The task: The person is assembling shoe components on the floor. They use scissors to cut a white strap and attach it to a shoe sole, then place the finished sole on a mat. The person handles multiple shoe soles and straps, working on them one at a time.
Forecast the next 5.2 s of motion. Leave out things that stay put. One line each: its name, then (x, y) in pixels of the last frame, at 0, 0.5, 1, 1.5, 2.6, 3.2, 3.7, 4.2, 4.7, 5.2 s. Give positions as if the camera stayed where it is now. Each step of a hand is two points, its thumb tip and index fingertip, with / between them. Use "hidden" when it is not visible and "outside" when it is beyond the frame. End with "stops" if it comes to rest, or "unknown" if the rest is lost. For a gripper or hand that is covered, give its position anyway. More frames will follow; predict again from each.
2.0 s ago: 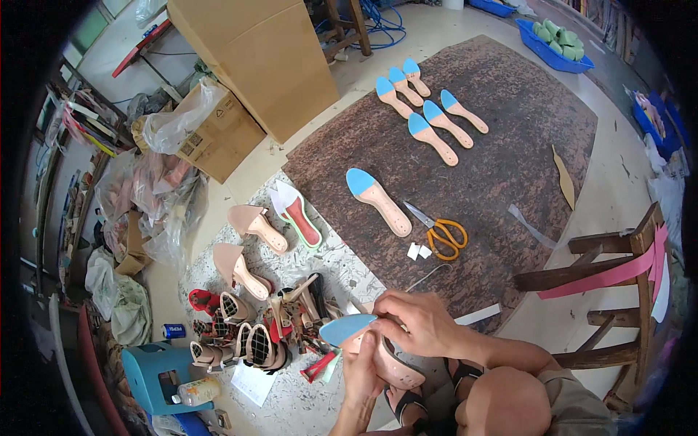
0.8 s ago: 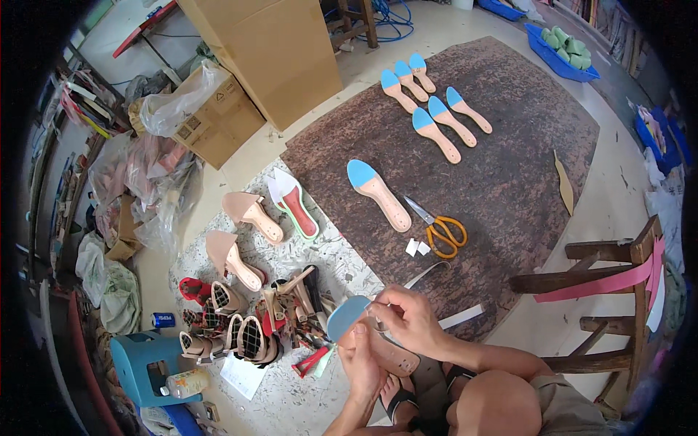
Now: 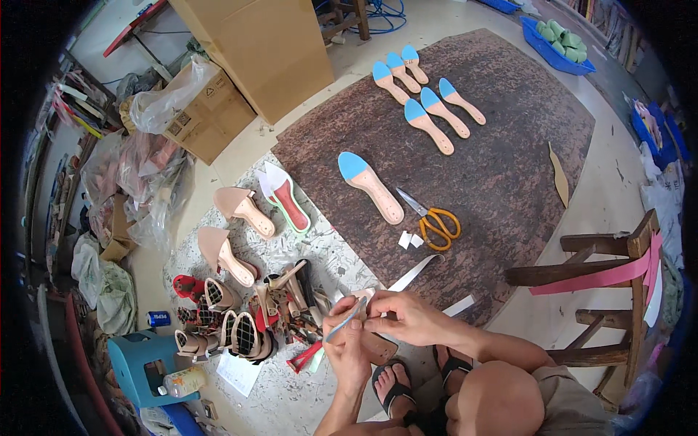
pink insole with blue toe: (360, 330) (356, 327) (360, 319) (322, 313) (274, 315) (345, 303) (320, 309) (385, 298) (419, 337) (388, 359)
white strap: (369, 305) (371, 310) (379, 319) (368, 325) (351, 347) (357, 295) (362, 314) (411, 316) (477, 339) (403, 307)
left hand: (354, 318)/(354, 319) (361, 315)/(340, 295) (323, 320)/(322, 292) (327, 316)/(347, 310) (270, 315)/(290, 305) (346, 308)/(372, 314) (330, 312)/(350, 305) (363, 326)/(342, 309) (402, 354)/(393, 345) (388, 343)/(405, 348)
right hand: (368, 326)/(373, 323) (373, 326)/(375, 320) (375, 327)/(381, 326) (378, 334)/(381, 322) (371, 357)/(365, 337) (358, 299)/(369, 299) (362, 297)/(362, 263) (414, 323)/(400, 312) (446, 311)/(462, 305) (426, 294)/(424, 298)

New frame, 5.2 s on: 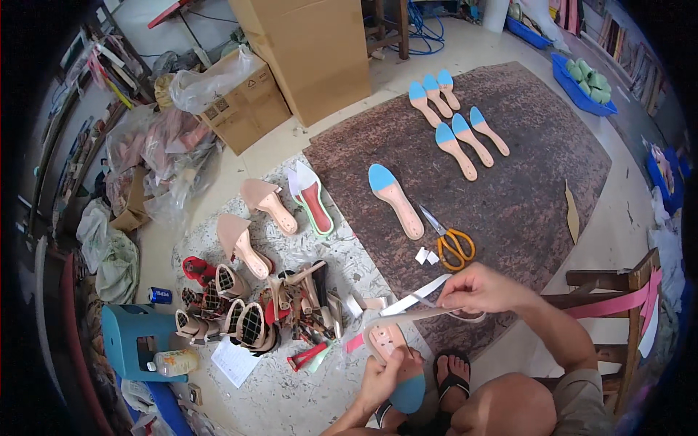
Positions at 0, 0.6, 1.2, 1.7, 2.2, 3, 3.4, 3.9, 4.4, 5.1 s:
pink insole with blue toe: (396, 365) (393, 362) (389, 359) (382, 359) (347, 345) (340, 342) (347, 342) (338, 331) (344, 327) (354, 332)
white strap: (420, 314) (408, 343) (400, 343) (396, 346) (404, 342) (410, 359) (404, 317) (374, 313) (374, 309) (389, 313)
orange-handled scissors: (448, 238) (448, 238) (448, 238) (448, 238) (448, 238) (448, 238) (448, 238) (466, 247) (409, 352) (416, 353)
left hand: (398, 349)/(413, 356) (384, 337)/(406, 344) (375, 334)/(393, 331) (372, 333)/(380, 330) (356, 329)/(367, 330) (347, 328)/(352, 326) (347, 327)/(355, 326) (334, 315)/(343, 317) (337, 312)/(350, 312) (348, 315)/(360, 314)
right hand: (444, 304)/(441, 308) (412, 343)/(419, 345) (408, 346)/(407, 344) (403, 352)/(406, 346) (417, 346)/(417, 343) (427, 369)/(431, 367) (429, 276)/(427, 278) (462, 267)/(470, 248) (400, 373)/(398, 342) (404, 370)/(409, 340)

